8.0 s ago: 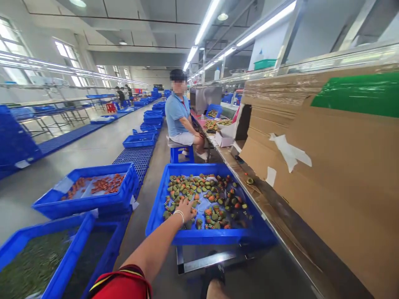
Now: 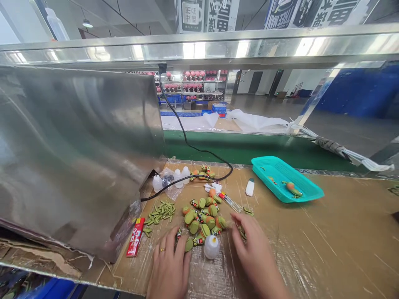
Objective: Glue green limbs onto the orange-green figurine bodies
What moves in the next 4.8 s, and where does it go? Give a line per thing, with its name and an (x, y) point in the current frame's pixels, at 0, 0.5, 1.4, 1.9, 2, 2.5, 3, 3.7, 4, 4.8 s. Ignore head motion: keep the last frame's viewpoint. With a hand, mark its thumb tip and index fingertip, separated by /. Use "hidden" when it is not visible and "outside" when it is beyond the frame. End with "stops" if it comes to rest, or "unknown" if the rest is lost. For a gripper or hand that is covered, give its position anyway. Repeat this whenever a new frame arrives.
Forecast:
clear lighter with red and yellow top: (229, 201) (232, 213) (223, 238) stops
right hand: (232, 226)/(229, 215) (225, 213)/(225, 220) (222, 232)/(225, 241) stops

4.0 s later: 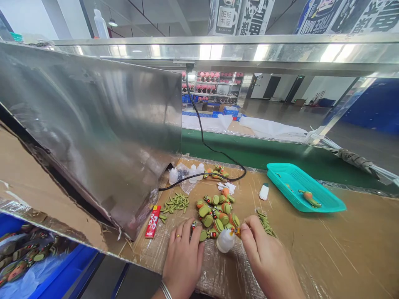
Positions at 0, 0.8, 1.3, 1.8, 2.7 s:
clear lighter with red and yellow top: (239, 232) (238, 232) (239, 232) (238, 232) (299, 237)
right hand: (241, 224)/(243, 235) (241, 225)/(243, 237) (242, 225)/(244, 236) (242, 225)/(243, 236) (303, 238)/(299, 235)

